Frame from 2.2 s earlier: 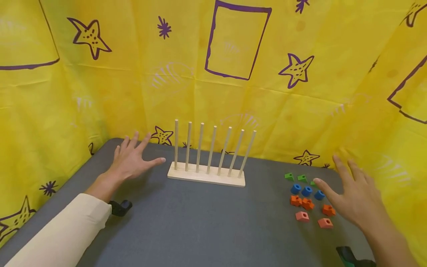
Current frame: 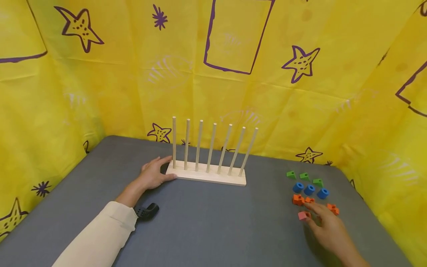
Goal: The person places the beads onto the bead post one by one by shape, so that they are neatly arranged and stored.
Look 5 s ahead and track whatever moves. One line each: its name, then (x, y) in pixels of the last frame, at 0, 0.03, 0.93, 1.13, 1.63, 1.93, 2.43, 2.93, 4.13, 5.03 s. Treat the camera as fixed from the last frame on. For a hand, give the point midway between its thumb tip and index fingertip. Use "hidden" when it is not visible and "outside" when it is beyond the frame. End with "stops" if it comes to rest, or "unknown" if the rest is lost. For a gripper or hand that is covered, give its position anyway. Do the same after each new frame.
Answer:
pink diamond-shaped bead: (304, 216) (304, 216) (302, 207) (297, 195) (282, 171) (268, 159) (239, 133) (209, 115) (174, 112) (175, 117)
right hand: (304, 213) (304, 214) (299, 207) (295, 196) (281, 173) (266, 161) (235, 134) (204, 115) (166, 109) (168, 111)

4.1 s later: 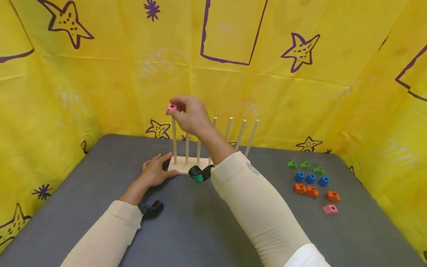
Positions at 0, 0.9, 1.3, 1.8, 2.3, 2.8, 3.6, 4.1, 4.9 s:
pink diamond-shaped bead: (172, 108) (173, 113) (174, 123) (175, 138) (174, 150) (175, 160) stops
right hand: (164, 106) (166, 108) (170, 117) (171, 132) (172, 143) (172, 152) (182, 145) (203, 139) (278, 154)

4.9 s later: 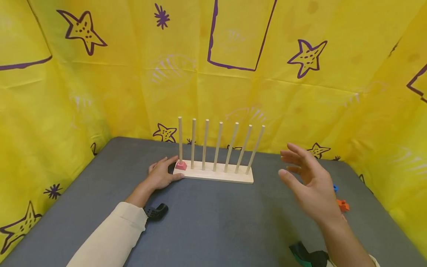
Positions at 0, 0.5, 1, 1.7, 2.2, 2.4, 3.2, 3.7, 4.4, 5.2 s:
pink diamond-shaped bead: (338, 219) (338, 219) (338, 219) (338, 219) (338, 219) (338, 219) (337, 219) (341, 212) (331, 189) (298, 162)
right hand: (283, 159) (318, 175) (343, 187) (347, 205) (341, 210) (338, 213) (337, 217) (342, 210) (330, 189) (300, 162)

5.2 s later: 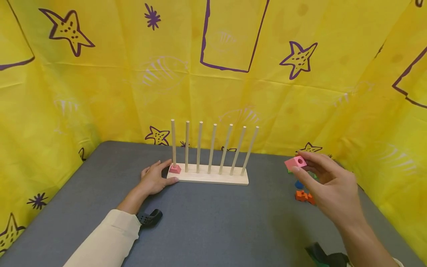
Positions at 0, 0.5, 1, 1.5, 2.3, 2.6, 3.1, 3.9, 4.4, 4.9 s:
pink diamond-shaped bead: (295, 163) (266, 146) (233, 129) (204, 114) (173, 113) (171, 118) (172, 129) (174, 151) (174, 159) (174, 163)
right hand: (296, 163) (264, 146) (229, 129) (199, 111) (166, 111) (165, 117) (168, 123) (170, 145) (171, 154) (172, 158)

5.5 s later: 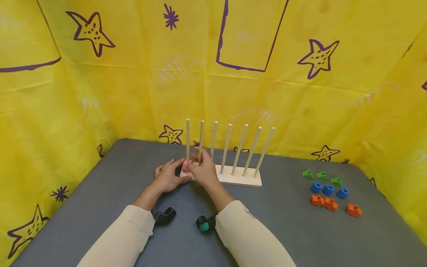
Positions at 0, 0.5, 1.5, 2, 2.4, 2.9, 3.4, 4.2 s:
right hand: (186, 156) (194, 151) (237, 158) (272, 163) (304, 166) (329, 175) (326, 187) (315, 197)

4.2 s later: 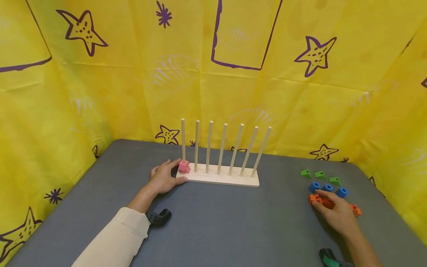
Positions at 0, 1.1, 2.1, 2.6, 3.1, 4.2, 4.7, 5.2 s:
orange star-shaped bead: (316, 200) (319, 184) (291, 150) (262, 135) (236, 120) (210, 119) (211, 129) (209, 140)
right hand: (313, 197) (318, 182) (288, 148) (259, 131) (232, 116) (206, 116) (204, 121) (206, 133)

